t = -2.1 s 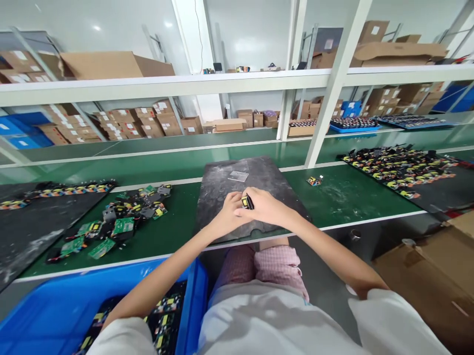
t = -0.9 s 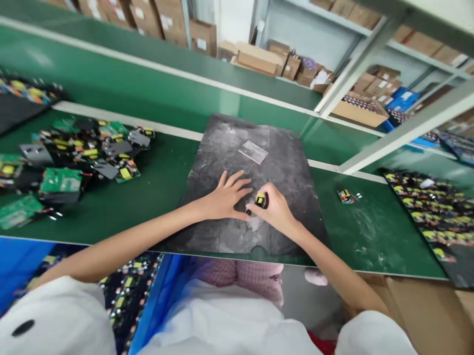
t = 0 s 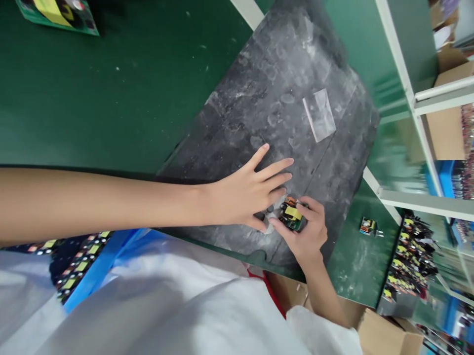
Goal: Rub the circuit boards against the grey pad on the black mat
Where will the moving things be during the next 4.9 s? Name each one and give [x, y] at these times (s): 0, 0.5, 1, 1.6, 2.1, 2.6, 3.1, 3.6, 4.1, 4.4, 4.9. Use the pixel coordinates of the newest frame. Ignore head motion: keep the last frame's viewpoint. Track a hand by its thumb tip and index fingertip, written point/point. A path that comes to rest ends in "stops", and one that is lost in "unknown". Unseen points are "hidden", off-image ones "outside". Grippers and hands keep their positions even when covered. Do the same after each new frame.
small circuit board with yellow transformer: [293, 214] [287, 220] [283, 228] [285, 229] [287, 221] [292, 214] [344, 210] [373, 208] [329, 191] [302, 188] [313, 174]
left hand: [266, 227]/[285, 194] [267, 225]/[284, 193] [266, 225]/[283, 196] [264, 225]/[284, 196] [266, 226]/[284, 192] [266, 228]/[286, 194] [271, 215]/[294, 178] [297, 201]/[317, 168] [305, 203]/[322, 167] stops
right hand: [269, 221]/[296, 208] [262, 225]/[289, 217] [262, 230]/[288, 217] [263, 237]/[289, 221] [262, 233]/[288, 220] [267, 222]/[296, 208] [325, 209]/[347, 200] [365, 208]/[370, 203] [309, 190]/[337, 193] [281, 191]/[312, 181] [288, 182]/[312, 174]

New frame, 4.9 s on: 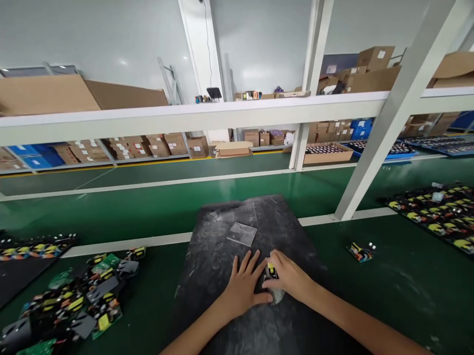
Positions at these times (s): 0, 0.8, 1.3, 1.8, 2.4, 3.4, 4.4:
small circuit board with yellow transformer: [272, 270] [280, 286] [279, 278] [296, 255] [278, 280] [283, 293] [281, 278]
right hand: [266, 294]/[267, 274] [272, 303]/[277, 281] [272, 302]/[277, 280] [303, 237]/[292, 251] [271, 303]/[275, 277] [273, 309]/[278, 283] [273, 298]/[280, 275]

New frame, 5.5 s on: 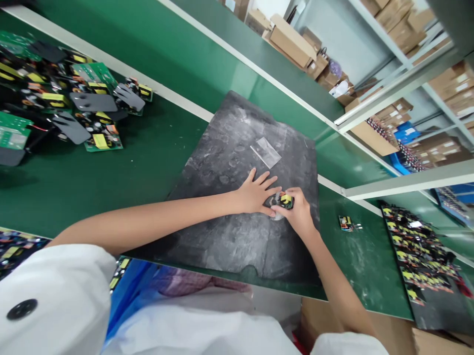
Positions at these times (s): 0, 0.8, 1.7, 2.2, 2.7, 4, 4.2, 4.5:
small circuit board with yellow transformer: [286, 201] [285, 198] [286, 205] [282, 218] [285, 210] [286, 209] [285, 208] [284, 215]
right hand: [272, 210]/[285, 201] [270, 209]/[285, 198] [271, 213]/[286, 201] [269, 220]/[283, 207] [270, 216]/[284, 204] [275, 219]/[284, 204] [275, 216]/[284, 200] [275, 221]/[282, 206]

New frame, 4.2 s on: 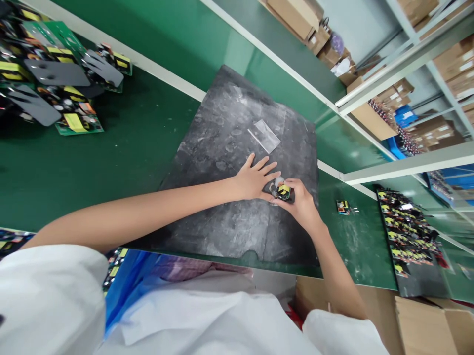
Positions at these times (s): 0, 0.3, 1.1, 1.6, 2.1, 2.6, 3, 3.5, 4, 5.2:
small circuit board with yellow transformer: [284, 192] [283, 200] [310, 182] [311, 185] [318, 193] [318, 196] [328, 186] [352, 188] [350, 200] [350, 200]
right hand: [274, 201]/[283, 185] [274, 206]/[281, 191] [328, 174]/[301, 177] [330, 177]/[301, 182] [334, 187]/[301, 182] [329, 188]/[298, 184] [340, 178]/[314, 180] [341, 188]/[347, 184] [379, 229]/[385, 226] [374, 160]/[383, 121]

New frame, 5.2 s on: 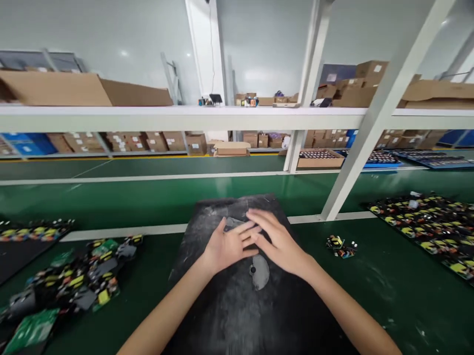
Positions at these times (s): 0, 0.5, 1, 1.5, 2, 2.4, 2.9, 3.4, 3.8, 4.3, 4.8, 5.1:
left hand: [231, 216]/[249, 227] [231, 228]/[257, 220] [242, 236]/[260, 231] [235, 231]/[238, 234] [233, 242]/[228, 240] [235, 246]/[229, 243] [236, 246]/[229, 242] [236, 246]/[230, 243] [238, 245]/[230, 243] [232, 240]/[231, 245] [239, 241]/[239, 247] [241, 243]/[241, 247]
right hand: [258, 235]/[249, 215] [279, 209]/[261, 215] [276, 216]/[261, 219] [278, 222]/[272, 227] [271, 242]/[275, 238] stops

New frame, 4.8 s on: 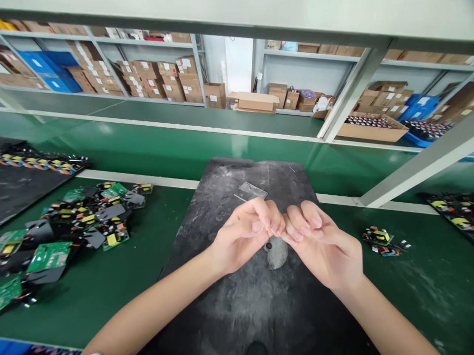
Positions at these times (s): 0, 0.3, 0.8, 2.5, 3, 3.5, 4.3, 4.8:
green circuit board with black flap: [10, 292] [10, 292] [10, 292] [10, 292] outside outside [258, 309] [250, 317]
left hand: [267, 226]/[265, 234] [270, 230]/[269, 235] [245, 213]/[246, 221] outside outside outside [247, 335]/[258, 281] [250, 294]/[277, 317]
right hand: [311, 233]/[321, 232] [312, 232]/[322, 232] [327, 228]/[325, 230] unknown

